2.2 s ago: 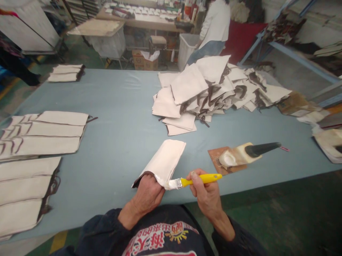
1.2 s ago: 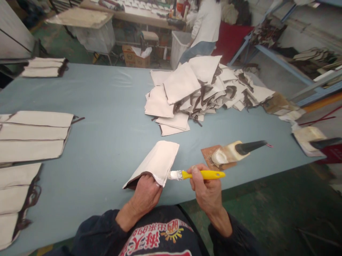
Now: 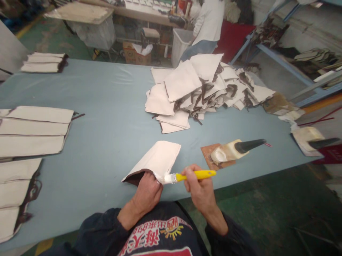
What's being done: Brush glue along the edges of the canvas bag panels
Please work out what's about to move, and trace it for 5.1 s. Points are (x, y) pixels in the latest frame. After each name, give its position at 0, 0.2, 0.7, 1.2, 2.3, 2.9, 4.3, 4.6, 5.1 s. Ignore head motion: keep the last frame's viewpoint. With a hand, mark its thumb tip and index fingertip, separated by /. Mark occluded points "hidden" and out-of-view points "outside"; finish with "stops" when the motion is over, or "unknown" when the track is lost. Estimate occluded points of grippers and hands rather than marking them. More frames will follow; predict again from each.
yellow-handled glue brush: (190, 176) (197, 169) (188, 170) (201, 174) (189, 179) (190, 192) (189, 148) (200, 173) (196, 187)
cream canvas bag with brown lining: (156, 162) (156, 163) (158, 164) (161, 169) (163, 191) (163, 196) (174, 180) (159, 187) (160, 182)
left hand: (161, 183)/(165, 181) (160, 181)/(165, 182) (159, 183)/(166, 180) (154, 173)/(154, 180) (153, 185)/(155, 182) (154, 192)/(157, 188) (158, 189)/(158, 194) (154, 189)/(157, 195) (154, 188)/(162, 189)
right hand: (186, 169)/(183, 179) (201, 160)/(194, 168) (186, 164)/(180, 173) (204, 165)/(196, 174) (182, 172)/(174, 178) (185, 186)/(179, 196) (186, 143)/(180, 145) (196, 167)/(185, 169) (184, 184)/(175, 190)

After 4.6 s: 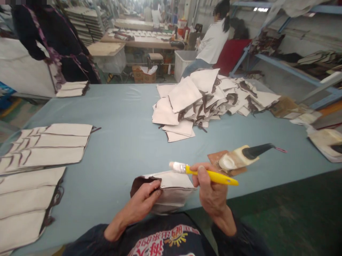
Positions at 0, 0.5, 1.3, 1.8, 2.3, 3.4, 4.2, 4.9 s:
yellow-handled glue brush: (202, 173) (199, 186) (191, 186) (193, 181) (187, 167) (180, 160) (186, 151) (186, 188)
cream canvas bag with brown lining: (167, 189) (167, 185) (167, 178) (170, 178) (172, 181) (170, 184) (169, 179) (168, 170)
left hand: (163, 190)/(165, 197) (162, 190)/(169, 191) (162, 184)/(169, 185) (166, 179)/(171, 177) (171, 173)/(174, 174) (167, 173)/(170, 173) (161, 187)/(160, 196) (159, 185)/(157, 195)
right hand: (197, 167)/(189, 169) (188, 183)/(180, 188) (185, 178)/(178, 185) (189, 173)/(181, 181) (186, 163)/(179, 168) (178, 160)/(173, 158) (184, 149)/(179, 150) (181, 180)/(175, 188)

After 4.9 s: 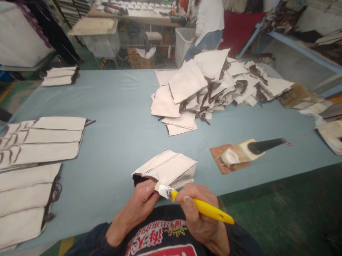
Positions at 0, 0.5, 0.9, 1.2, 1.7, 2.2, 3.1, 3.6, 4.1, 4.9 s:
yellow-handled glue brush: (191, 203) (188, 204) (202, 186) (204, 180) (190, 188) (189, 177) (188, 156) (189, 154) (186, 192) (183, 202)
cream canvas bag with brown lining: (168, 171) (167, 173) (167, 176) (172, 190) (168, 195) (169, 194) (170, 183) (171, 183) (166, 180) (171, 176)
left hand: (159, 188)/(157, 200) (158, 189)/(154, 201) (163, 183)/(156, 193) (165, 184)/(161, 187) (161, 186)/(163, 188) (161, 184)/(165, 184) (153, 175)/(160, 178) (161, 194)/(160, 200) (161, 191)/(167, 195) (161, 186)/(165, 194)
right hand: (186, 193)/(178, 202) (183, 194)/(176, 204) (200, 177)/(190, 188) (197, 174)/(188, 181) (183, 179)/(175, 185) (183, 172)/(176, 180) (186, 154)/(180, 154) (189, 152)/(183, 153) (180, 187)/(174, 191) (177, 194)/(171, 200)

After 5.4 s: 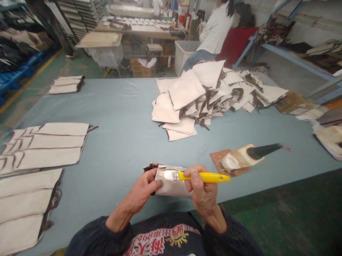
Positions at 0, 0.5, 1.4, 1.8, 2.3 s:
yellow-handled glue brush: (196, 176) (192, 184) (181, 186) (181, 191) (182, 185)
cream canvas bag with brown lining: (171, 181) (171, 192) (176, 185) (176, 176) (174, 180)
left hand: (166, 183)/(172, 172) (159, 199)/(171, 176) (161, 193)/(169, 168) (151, 169)/(166, 163) (151, 170)/(165, 166)
right hand: (192, 171)/(183, 177) (181, 178)/(175, 182) (177, 180)/(171, 186) (174, 184)/(169, 192) (176, 179)/(171, 189)

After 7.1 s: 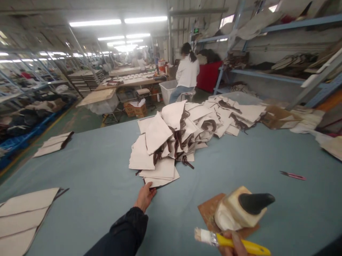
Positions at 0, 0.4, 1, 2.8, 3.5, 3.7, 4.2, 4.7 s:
yellow-handled glue brush: hidden (205, 240) outside outside outside outside outside (238, 239)
cream canvas bag with brown lining: (159, 171) (151, 192) outside hidden outside outside outside outside
left hand: (153, 179)/(154, 180) (137, 206)/(138, 203) outside unknown

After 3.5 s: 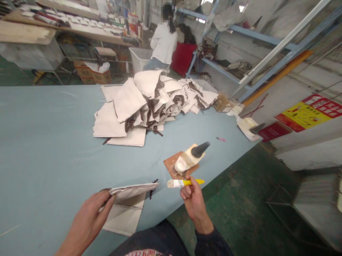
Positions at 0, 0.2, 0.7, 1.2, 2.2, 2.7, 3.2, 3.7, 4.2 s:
yellow-handled glue brush: (185, 183) (188, 179) (191, 181) (187, 171) (191, 178) (193, 178) (194, 180) (134, 194) (123, 195)
cream canvas bag with brown lining: (127, 205) (126, 204) (125, 202) (126, 202) (126, 202) (126, 202) (125, 204) (110, 220) (116, 227)
left hand: (116, 199)/(115, 201) (115, 197)/(113, 200) (112, 192)/(112, 194) (113, 193)/(113, 195) (113, 195)/(113, 196) (114, 194)/(113, 197) (112, 192)/(111, 200) (96, 212)/(107, 207) (95, 225)/(109, 210)
right hand: (192, 175)/(186, 179) (192, 174)/(187, 177) (188, 176)/(186, 178) (184, 169)/(183, 169) (189, 178)/(188, 176) (196, 174)/(193, 175) (194, 175)/(191, 176) (130, 188)/(129, 195) (118, 194)/(116, 198)

